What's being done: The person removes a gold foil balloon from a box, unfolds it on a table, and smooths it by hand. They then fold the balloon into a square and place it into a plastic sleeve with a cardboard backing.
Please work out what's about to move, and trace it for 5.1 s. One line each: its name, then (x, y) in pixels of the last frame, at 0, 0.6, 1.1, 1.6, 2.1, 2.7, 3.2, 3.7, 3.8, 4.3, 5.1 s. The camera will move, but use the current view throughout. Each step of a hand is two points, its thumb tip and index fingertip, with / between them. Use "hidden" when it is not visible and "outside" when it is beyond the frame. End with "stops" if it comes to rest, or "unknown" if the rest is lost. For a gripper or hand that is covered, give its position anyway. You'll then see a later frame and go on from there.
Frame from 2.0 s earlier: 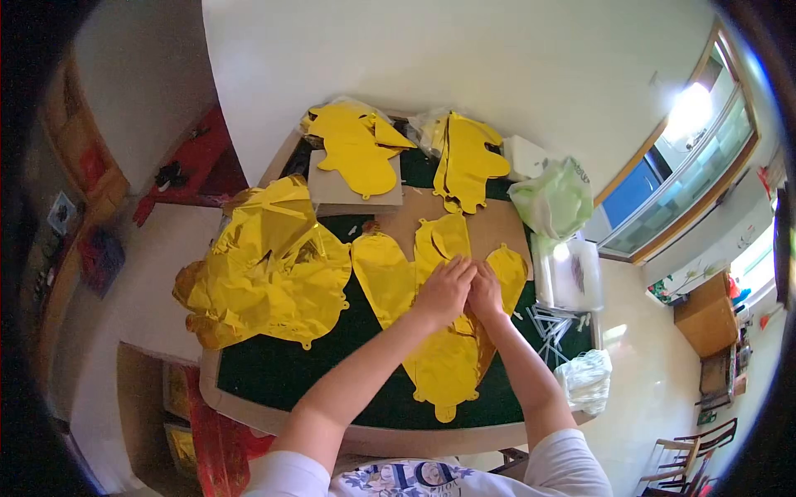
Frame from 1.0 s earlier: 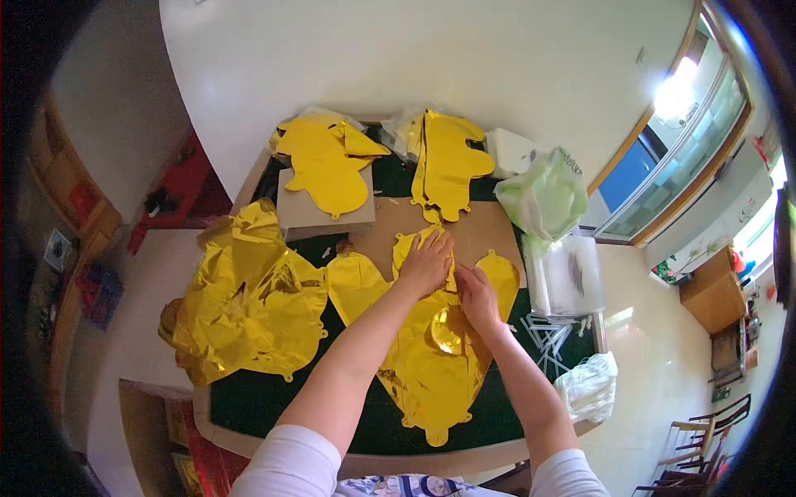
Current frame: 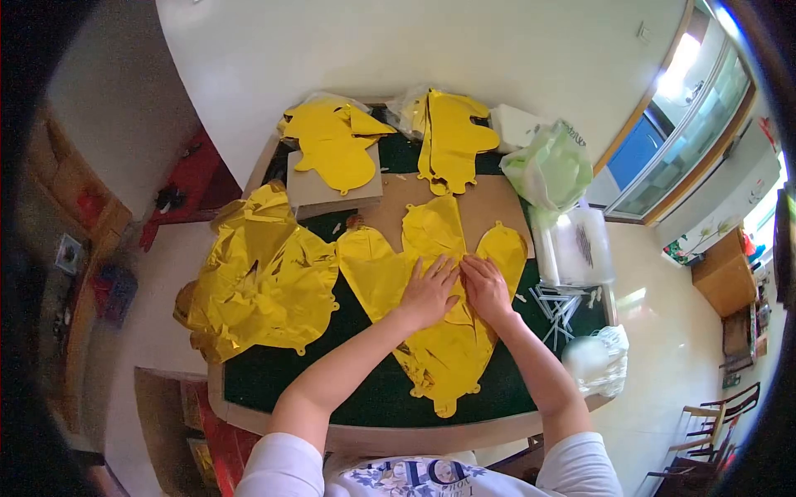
right hand: (467, 278)/(465, 265) (485, 338)/(496, 310) (502, 278)/(504, 277) (472, 296)/(468, 276) (470, 304)/(462, 284) (466, 298)/(460, 278) (464, 308)/(462, 282) (475, 360)/(474, 327) (477, 370)/(476, 337) (466, 316)/(460, 295) (467, 321)/(462, 298)

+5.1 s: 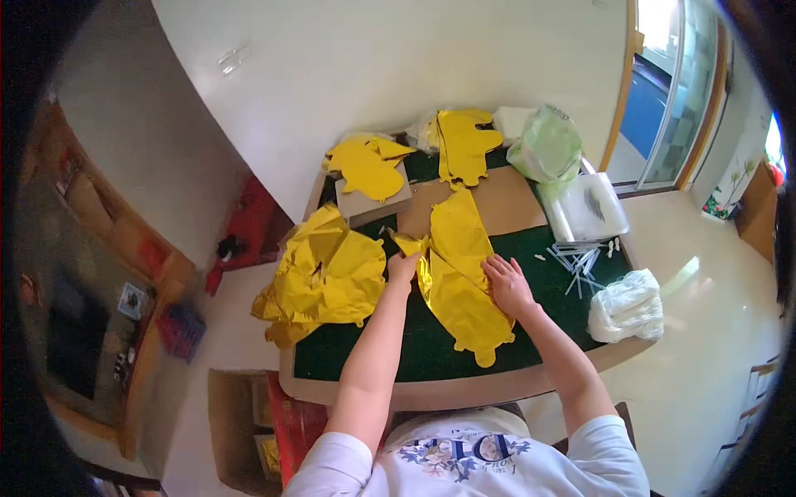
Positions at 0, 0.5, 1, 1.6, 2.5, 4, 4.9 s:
left hand: (418, 253)/(414, 253) (433, 261)/(439, 244) (463, 270)/(457, 250) (466, 270)/(459, 251) (443, 253)/(441, 238) (455, 258)/(448, 240) (454, 259)/(444, 240)
right hand: (494, 281)/(485, 263) (493, 285)/(486, 263) (493, 283)/(486, 263) (492, 242)/(492, 238) (473, 257)/(468, 241) unknown

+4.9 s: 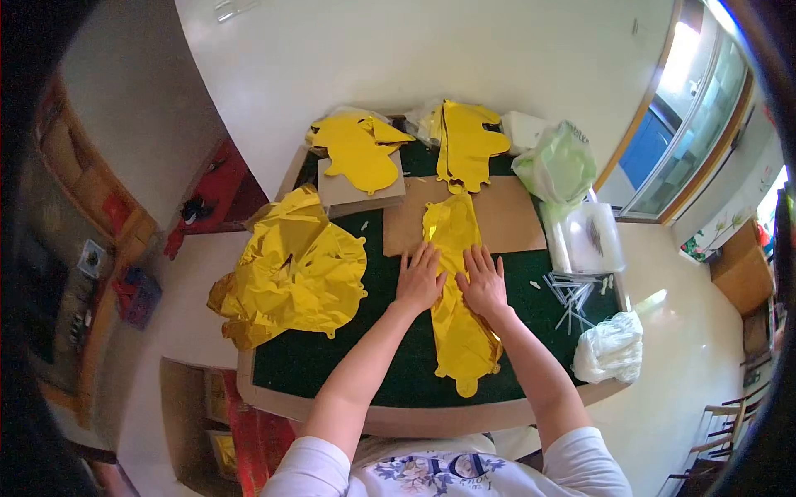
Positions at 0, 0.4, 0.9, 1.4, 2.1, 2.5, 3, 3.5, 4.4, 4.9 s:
gold foil balloon: (459, 292) (458, 291) (458, 291) (457, 292) (458, 295) (458, 296) (458, 291) (457, 289) (454, 260) (454, 260)
grey cardboard backing card: (361, 184) (361, 184) (361, 184) (361, 184) (361, 184) (361, 184) (361, 184) (367, 185) (419, 334) (394, 404)
left hand: (444, 273)/(436, 250) (434, 264)/(427, 242) (434, 264)/(428, 241) (433, 287)/(427, 261) (438, 356)/(426, 315) (426, 317)/(430, 298) (364, 209)/(365, 195) (357, 200)/(360, 195) (389, 322)/(382, 299) (366, 375)/(365, 370)

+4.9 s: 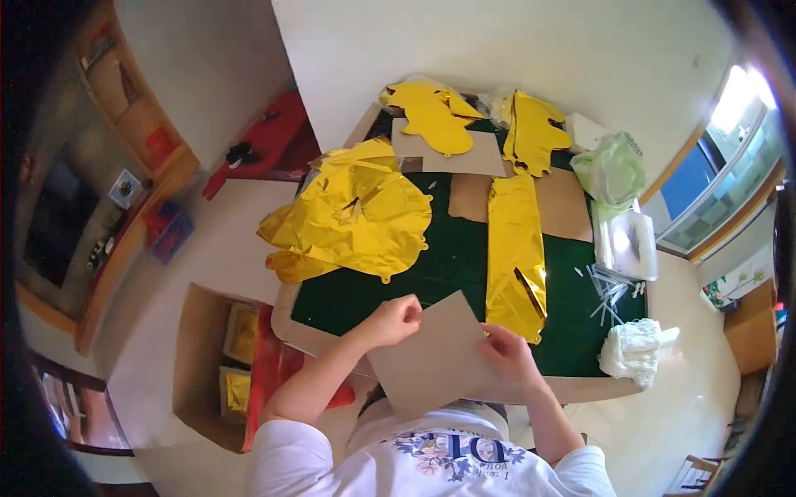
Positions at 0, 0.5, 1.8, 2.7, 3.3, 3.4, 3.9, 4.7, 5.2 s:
gold foil balloon: (515, 258) (515, 258) (514, 266) (516, 273) (517, 262) (518, 261) (518, 273) (517, 290) (516, 290)
grey cardboard backing card: (438, 358) (515, 274) (512, 269) (515, 275) stops
left hand: (417, 323)/(417, 318) (400, 280)/(402, 277) (513, 279)/(516, 258) (515, 282)/(519, 263) (515, 283)/(520, 263) (516, 283)/(520, 263) (514, 284)/(517, 264) (516, 282)/(522, 254) (487, 258)/(494, 248)
right hand: (481, 348)/(477, 329) (554, 289)/(554, 275) (537, 320)/(539, 326) (547, 261)/(550, 247) (538, 225)/(538, 219) (540, 227)/(538, 217) (549, 240)/(546, 235) (533, 255)/(530, 246) (539, 263)/(534, 252)

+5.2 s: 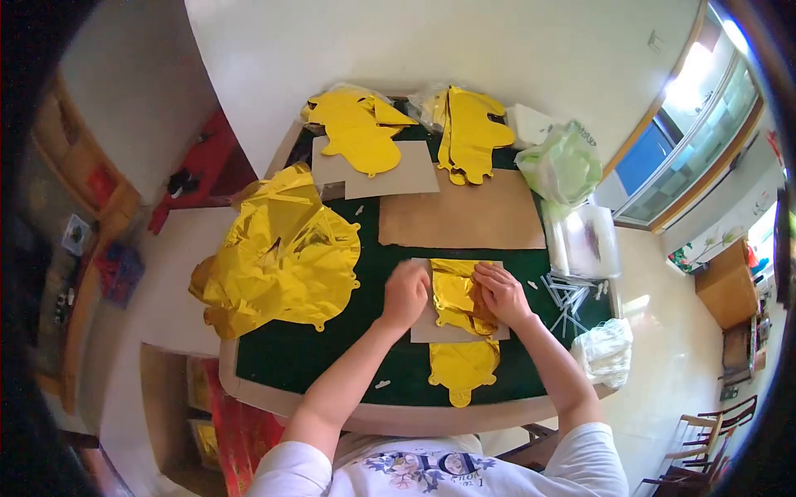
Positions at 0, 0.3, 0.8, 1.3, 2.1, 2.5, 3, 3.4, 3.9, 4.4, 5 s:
left hand: (426, 288)/(433, 276) (442, 291)/(444, 275) (441, 288)/(443, 274) (440, 287)/(442, 277) (439, 289)/(442, 276) (447, 288)/(441, 275) (450, 290)/(441, 277) (450, 292)/(442, 276) (457, 300)/(442, 277) (465, 315)/(444, 273) (465, 318)/(444, 272)
right hand: (486, 285)/(479, 275) (491, 282)/(487, 264) (494, 281)/(490, 272) (500, 298)/(513, 291) (490, 293)/(492, 298) (490, 300)/(492, 302) (489, 310)/(492, 317) (487, 312)/(486, 320) (491, 315)/(500, 290) (495, 318)/(494, 289) (512, 337)/(493, 322)

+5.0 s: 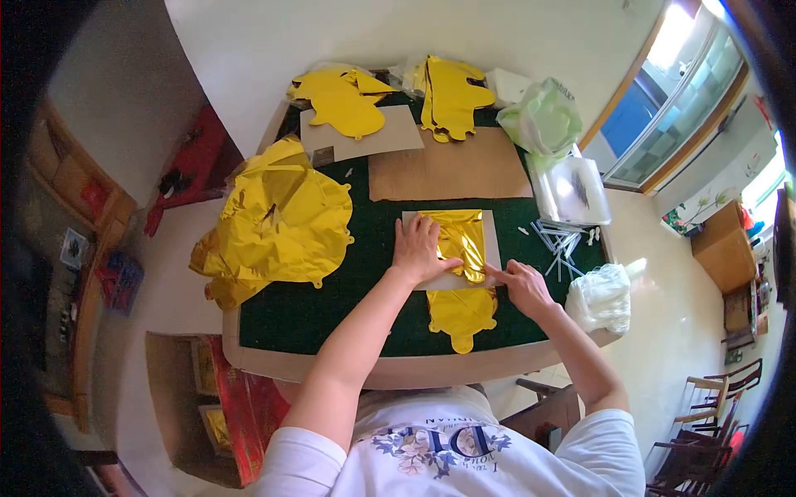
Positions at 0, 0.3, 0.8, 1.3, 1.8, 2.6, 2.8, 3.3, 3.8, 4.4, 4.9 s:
gold foil balloon: (459, 267) (460, 266) (460, 265) (460, 266) (461, 266) (463, 264) (463, 264) (460, 257) (461, 240) (460, 242) (455, 218)
grey cardboard backing card: (450, 250) (450, 250) (450, 250) (450, 250) (452, 252) (454, 250) (455, 250) (507, 315) (476, 306) (476, 306) (477, 281)
left hand: (460, 265)/(434, 222) (460, 264)/(434, 223) (461, 261)/(435, 223) (446, 236)/(442, 223) (448, 242)/(443, 223) (447, 240)/(443, 222) (447, 242)/(442, 224) (447, 243)/(442, 222) (445, 243)/(442, 224) (444, 240)/(442, 224) (468, 326)/(478, 298)
right hand: (508, 281)/(487, 267) (508, 255)/(500, 243) (484, 220)/(482, 209) (487, 224)/(481, 213) (489, 221)/(498, 221) (495, 230)/(493, 219) (493, 243)/(505, 237) (543, 293)/(546, 290) (520, 270)/(525, 264) (465, 218)/(465, 213) (470, 193)/(472, 191)

